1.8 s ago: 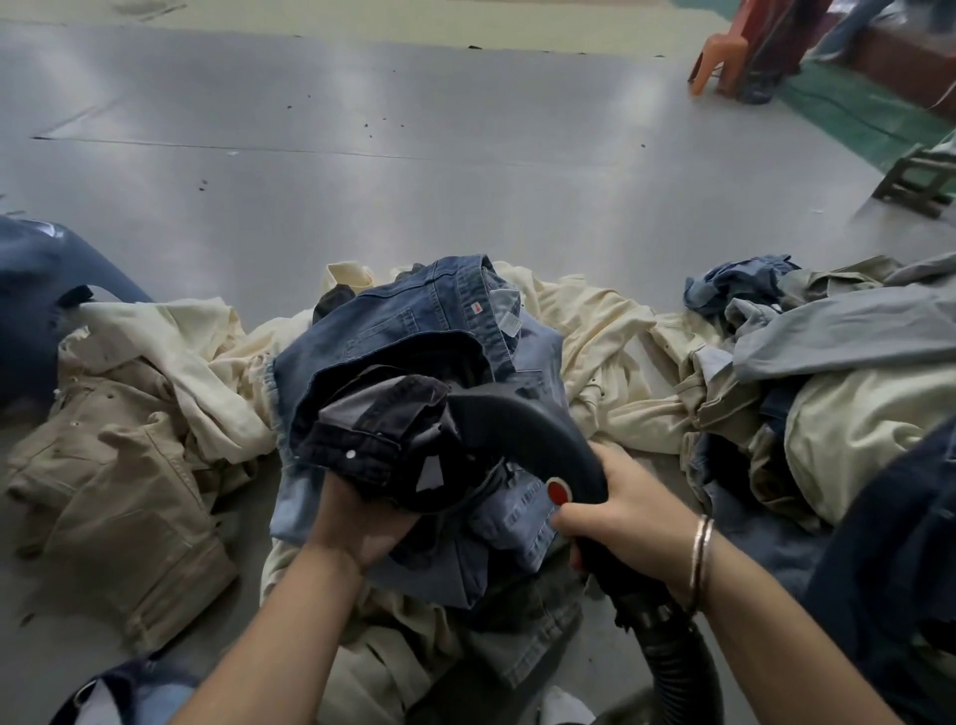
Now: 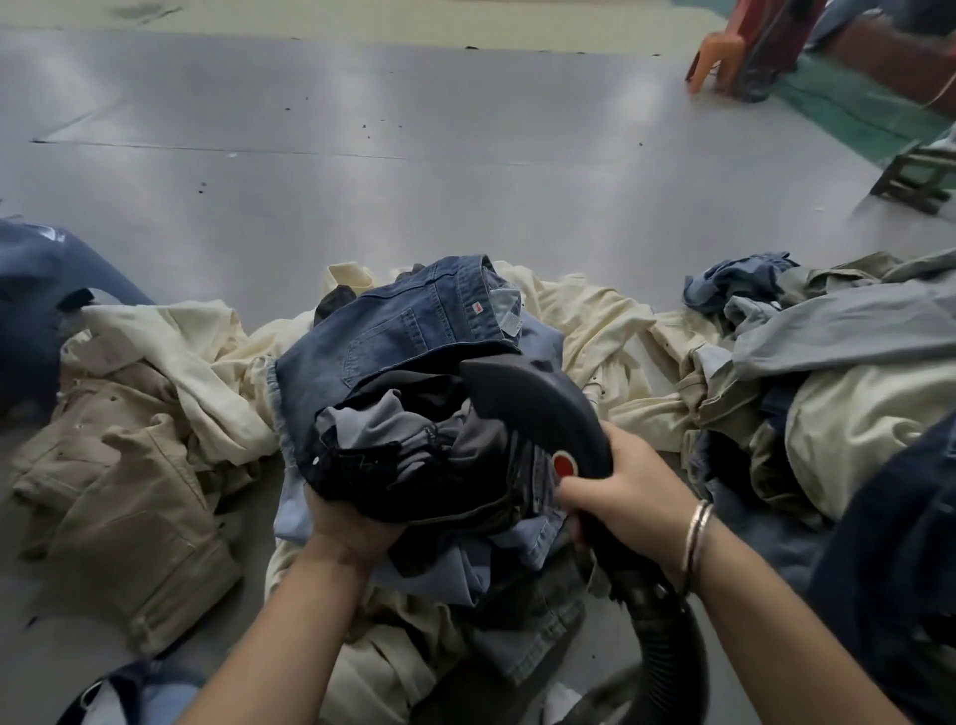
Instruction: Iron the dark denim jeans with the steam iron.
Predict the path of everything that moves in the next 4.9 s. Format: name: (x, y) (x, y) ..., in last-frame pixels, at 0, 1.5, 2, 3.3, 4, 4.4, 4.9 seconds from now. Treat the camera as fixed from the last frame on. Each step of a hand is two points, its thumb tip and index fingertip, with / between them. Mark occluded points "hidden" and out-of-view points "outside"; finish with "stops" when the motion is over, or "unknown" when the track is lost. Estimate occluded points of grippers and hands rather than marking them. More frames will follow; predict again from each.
dark denim jean shorts: (418, 456) (447, 482) (441, 462) (447, 533) (391, 449) (376, 428) (396, 425)
black steam iron with hose: (550, 416) (572, 372) (657, 375) (578, 404) (565, 381) (552, 352) (539, 324)
left hand: (334, 417)/(365, 407) (408, 472)/(361, 488) (357, 463)/(372, 503) (344, 438)/(369, 446) (382, 342)/(419, 337) (470, 321)/(552, 375) (456, 398)/(487, 417)
right hand: (541, 483)/(552, 460) (540, 433)/(556, 417) (610, 431)/(626, 420) (562, 474)/(569, 438) (543, 463)/(556, 438) (497, 412)/(538, 377) (497, 393)/(523, 364)

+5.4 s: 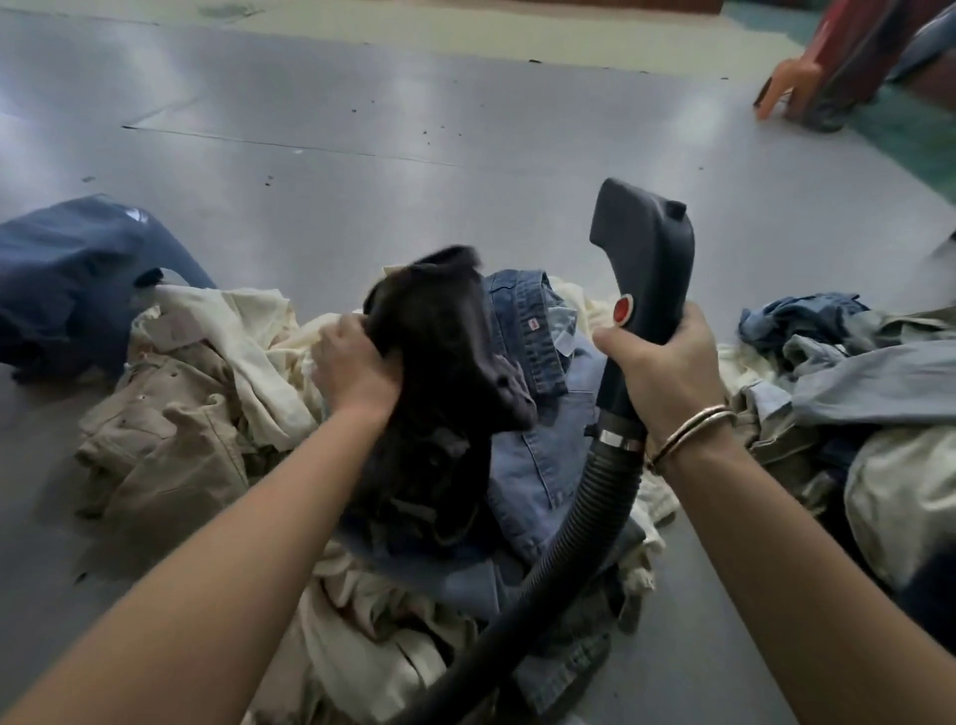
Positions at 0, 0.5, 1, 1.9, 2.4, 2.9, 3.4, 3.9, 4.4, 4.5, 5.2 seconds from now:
dark denim jean shorts: (433, 389) (408, 374) (480, 476) (498, 473) (487, 532) (474, 488) (476, 493) (488, 525) (471, 455) (485, 456) (518, 456)
black steam iron with hose: (651, 266) (591, 375) (610, 354) (641, 331) (628, 348) (610, 366) (623, 309) (599, 317) (664, 329) (617, 337) (598, 369)
left hand: (390, 338)/(366, 331) (429, 432)/(431, 418) (452, 410)/(494, 416) (382, 433)/(362, 411) (499, 400)/(511, 420) (442, 365)/(484, 364) (414, 375)/(447, 388) (517, 417)/(529, 431) (429, 351)/(466, 354) (467, 372)/(497, 367) (505, 353)/(534, 360)
right hand: (594, 320)/(625, 303) (552, 441)/(577, 416) (531, 409)/(587, 390) (587, 423)/(605, 405) (588, 406)/(606, 384) (563, 434)/(596, 390) (618, 398)/(580, 386) (593, 410)/(561, 395) (602, 408)/(633, 386) (562, 428)/(585, 389) (541, 448)/(568, 416)

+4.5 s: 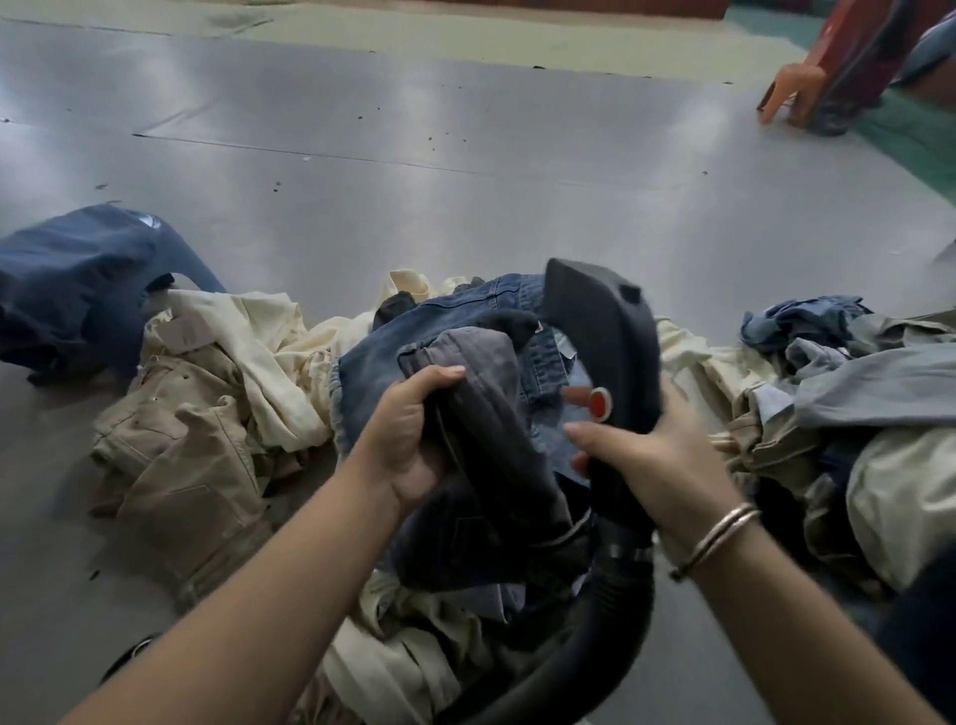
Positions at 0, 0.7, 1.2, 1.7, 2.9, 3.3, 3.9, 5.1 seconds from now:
dark denim jean shorts: (485, 456) (517, 456) (504, 524) (550, 499) (521, 498) (578, 458) (498, 507) (546, 503)
black steam iron with hose: (612, 341) (594, 372) (607, 358) (714, 345) (662, 361) (734, 360) (585, 380) (753, 393)
left hand: (467, 375)/(497, 369) (505, 356)/(533, 363) (505, 406)/(470, 391) (505, 430)/(537, 432) (558, 455)/(526, 430) (584, 449)/(565, 506) (519, 462)/(524, 397) (475, 421)/(506, 438)
right hand: (559, 429)/(582, 391) (540, 448)/(566, 417) (560, 446)/(576, 420) (643, 421)/(661, 408) (584, 429)/(615, 407) (634, 413)/(678, 401) (551, 455)/(573, 418) (678, 430)/(710, 417)

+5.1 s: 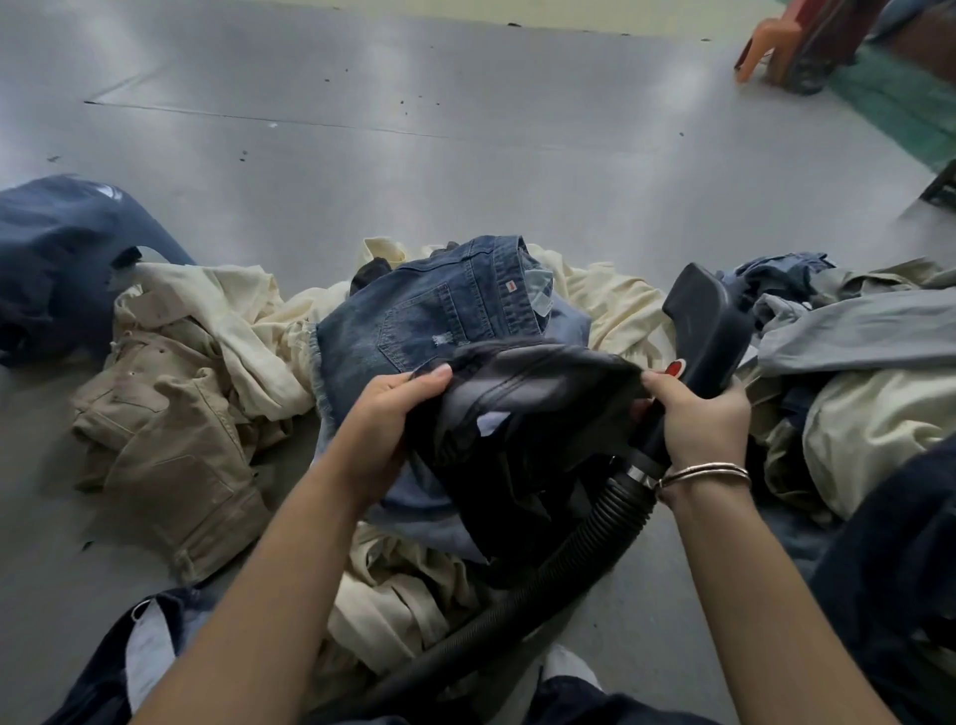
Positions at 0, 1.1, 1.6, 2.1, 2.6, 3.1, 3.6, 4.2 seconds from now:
dark denim jean shorts: (523, 441) (504, 429) (483, 429) (477, 430) (437, 397) (509, 460) (510, 517) (483, 447)
black steam iron with hose: (711, 332) (638, 375) (595, 384) (543, 394) (541, 395) (601, 311) (586, 363) (509, 382)
left hand: (453, 365)/(483, 381) (445, 392)/(465, 333) (428, 379)/(448, 330) (433, 350)/(487, 330) (370, 340)/(412, 304) (494, 387)/(511, 429) (526, 446)/(531, 472) (428, 344)/(500, 341)
right hand: (644, 370)/(673, 357) (623, 394)/(634, 432) (586, 403)/(600, 437) (543, 424)/(567, 451) (547, 443)/(567, 457) (592, 361)/(591, 387) (574, 393)/(585, 424) (506, 412)/(535, 445)

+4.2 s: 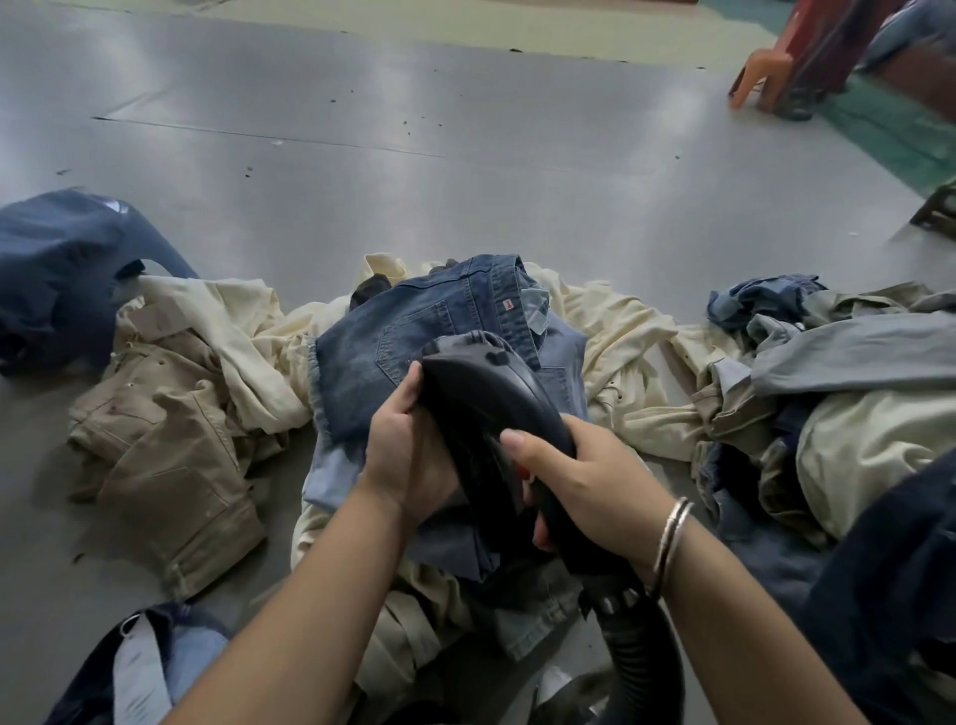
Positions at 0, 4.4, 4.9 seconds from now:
dark denim jean shorts: (475, 463) hidden (468, 427)
black steam iron with hose: (500, 401) (655, 352) (582, 393)
right hand: (497, 430)/(525, 463) (631, 372)/(627, 408) (567, 413)/(576, 448)

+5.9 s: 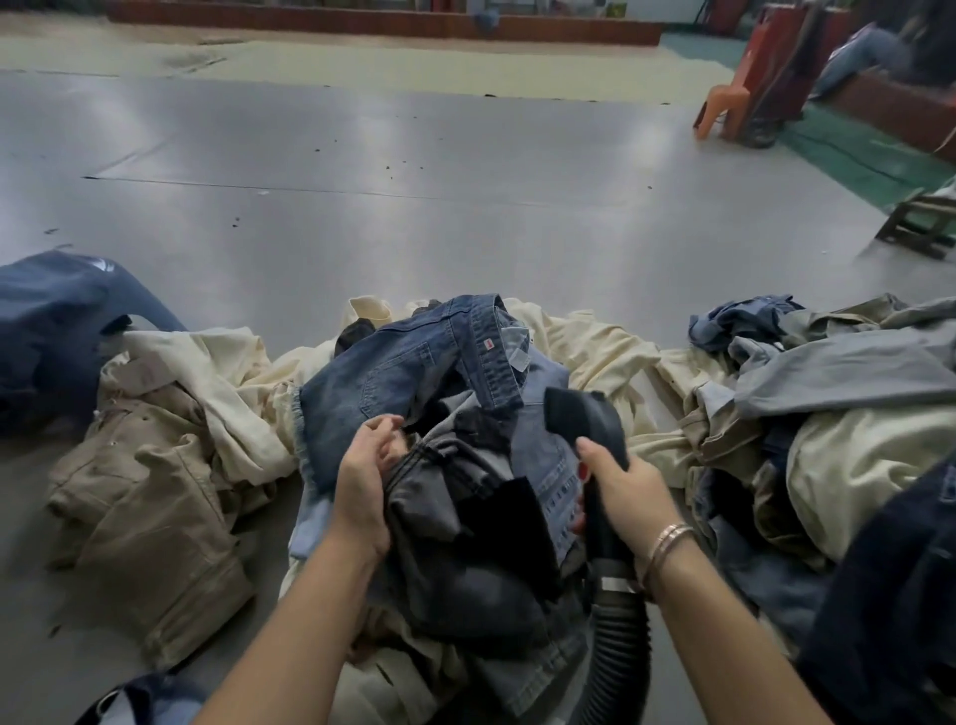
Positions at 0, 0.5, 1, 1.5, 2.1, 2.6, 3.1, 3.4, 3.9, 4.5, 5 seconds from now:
dark denim jean shorts: (463, 523) (452, 544) (435, 511) (448, 513) (436, 558) (427, 533) (421, 509) (437, 520) (416, 518) (461, 521) (819, 320)
black steam iron with hose: (592, 426) (568, 439) (496, 453) (526, 424) (555, 465) (481, 472) (522, 439) (493, 431) (463, 459) (535, 388) (937, 235)
left hand: (390, 421)/(403, 428) (422, 482)/(426, 489) (357, 420)/(386, 418) (382, 435)/(415, 433) (382, 447)/(412, 487) (380, 449)/(391, 430) (355, 453)/(388, 440) (389, 456)/(414, 449) (365, 453)/(410, 441) (431, 443)/(437, 437) (804, 378)/(808, 360)
right hand: (571, 437)/(577, 473) (554, 454)/(566, 490) (480, 487)/(506, 523) (512, 439)/(522, 480) (530, 465)/(543, 499) (473, 498)/(497, 534) (509, 463)/(525, 502) (482, 450)/(501, 487) (462, 485)/(485, 524) (502, 444)/(518, 437) (850, 292)/(869, 296)

